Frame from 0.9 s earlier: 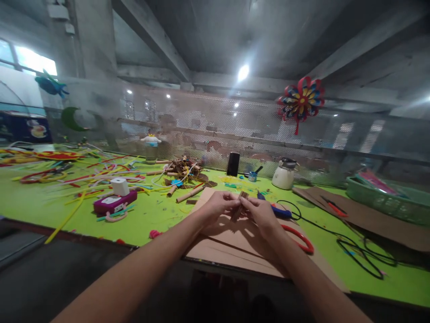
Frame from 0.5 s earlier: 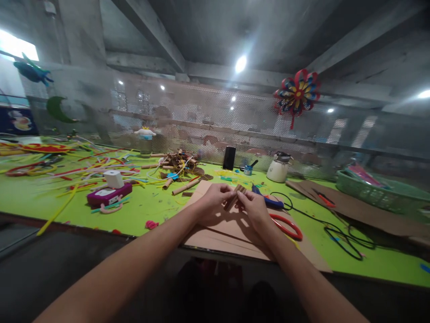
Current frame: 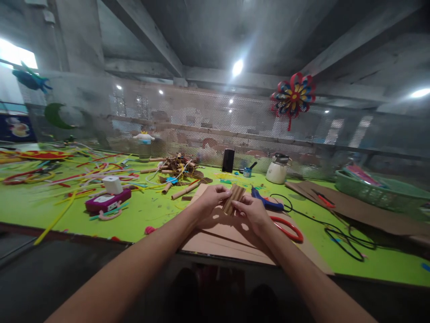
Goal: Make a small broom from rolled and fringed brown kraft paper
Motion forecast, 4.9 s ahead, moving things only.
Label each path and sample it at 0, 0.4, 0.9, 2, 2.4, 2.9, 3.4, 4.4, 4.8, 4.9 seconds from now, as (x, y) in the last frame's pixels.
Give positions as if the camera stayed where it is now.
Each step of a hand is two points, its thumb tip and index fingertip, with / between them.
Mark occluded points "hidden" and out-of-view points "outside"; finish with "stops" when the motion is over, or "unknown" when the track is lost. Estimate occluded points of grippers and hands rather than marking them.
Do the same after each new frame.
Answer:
left hand: (234, 194)/(229, 197) (233, 195)/(229, 198) (234, 193)/(227, 197) (230, 186)/(223, 197) (230, 186)/(226, 197) (229, 186)/(224, 196) (229, 183)/(224, 193) (224, 183)/(224, 189) stops
right hand: (232, 202)/(234, 205) (233, 202)/(238, 208) (234, 200)/(240, 208) (229, 209)/(231, 211) (235, 199)/(235, 203) (236, 196)/(234, 204) (240, 193)/(238, 197) (240, 194)/(238, 199) stops

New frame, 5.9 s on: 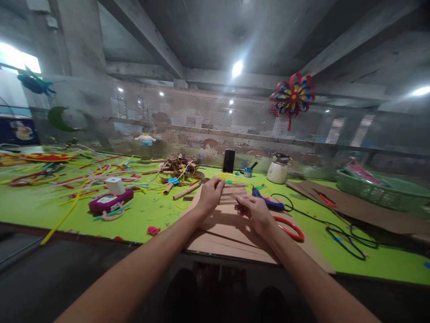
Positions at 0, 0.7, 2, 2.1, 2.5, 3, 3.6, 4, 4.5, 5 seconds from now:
small folded brown kraft paper piece: (232, 195) (239, 192) (225, 179) (223, 177) (215, 167) (220, 165) (221, 166) (220, 166) (221, 167) (226, 172)
scissors with red and yellow handles: (285, 228) (285, 228) (265, 215) (265, 210) (237, 198) (226, 199) (229, 199) (228, 199) (231, 202) (236, 204)
left hand: (224, 182)/(224, 187) (225, 182)/(223, 188) (222, 176)/(225, 185) (219, 174)/(224, 181) (212, 165)/(215, 164) (215, 163)/(219, 162) (216, 163)/(220, 162) (216, 164)/(219, 161) (218, 165)/(221, 163) (223, 168)/(228, 165)
right hand: (238, 198)/(238, 205) (241, 198)/(242, 205) (270, 223)/(265, 215) (268, 225)/(261, 211) (233, 189)/(232, 195) (221, 192)/(222, 192) (225, 196)/(225, 193) (225, 196)/(225, 195) (228, 198)/(226, 203) (232, 198)/(228, 203)

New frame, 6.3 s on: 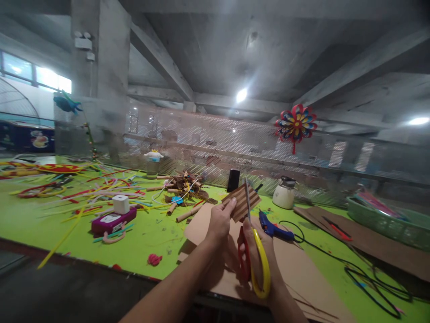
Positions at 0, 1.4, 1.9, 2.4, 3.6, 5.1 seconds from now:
small folded brown kraft paper piece: (241, 202) (240, 203) (240, 202) (240, 202) (238, 203) (231, 213)
scissors with red and yellow handles: (251, 235) (249, 233) (247, 231) (247, 231) (248, 232) (271, 222)
left hand: (238, 199)/(243, 200) (239, 203)/(243, 201) (240, 204)/(242, 205) (240, 205)/(241, 208) (238, 205)/(242, 200) (236, 215)/(232, 212)
right hand: (246, 222)/(241, 235) (243, 221)/(240, 232) (241, 217)/(239, 232) (242, 219)/(240, 232) (240, 219)/(237, 229) (259, 210)/(259, 213)

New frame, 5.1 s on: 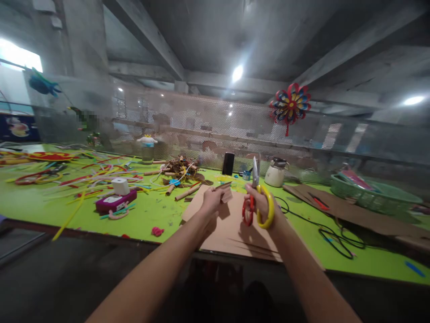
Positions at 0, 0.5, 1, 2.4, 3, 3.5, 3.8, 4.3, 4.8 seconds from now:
small folded brown kraft paper piece: (224, 191) (227, 194) (237, 193) (242, 195) (242, 196) (242, 196) (242, 197) (244, 197) (246, 197)
scissors with red and yellow handles: (257, 195) (262, 220) (272, 229) stops
left hand: (227, 192)/(224, 190) (232, 193)/(231, 190) (237, 194)/(237, 195) (245, 201)/(247, 205) (242, 196)/(243, 205) (244, 195)/(243, 202) (245, 199)/(242, 207) (242, 198)/(242, 202) (244, 196)/(241, 206)
right hand: (247, 186)/(248, 189) (266, 221)/(263, 210) (238, 203)/(240, 211) (246, 201)/(248, 207) (246, 200)/(248, 207) (246, 201)/(247, 206) (245, 201)/(243, 204) (244, 203)/(240, 204) (249, 203)/(245, 205)

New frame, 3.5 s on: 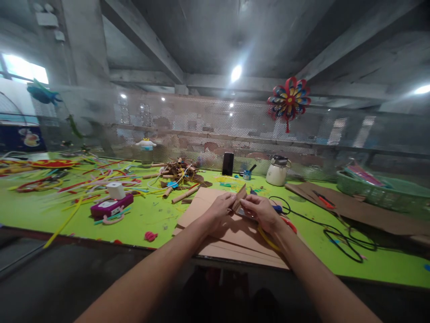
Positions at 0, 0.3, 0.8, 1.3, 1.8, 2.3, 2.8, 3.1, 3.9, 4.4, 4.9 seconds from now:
small folded brown kraft paper piece: (239, 197) (239, 199) (241, 198) (242, 198) (242, 201) (242, 198) (240, 202) (239, 208) (239, 200) stops
left hand: (240, 196)/(240, 204) (241, 201)/(238, 209) (238, 199)/(239, 203) (240, 197)/(237, 207) (241, 198)/(239, 209) (240, 200)/(243, 204) (243, 200)/(242, 212) (246, 214)/(242, 219) (239, 200)/(239, 208) (239, 205)/(244, 209) (242, 214)/(243, 214)

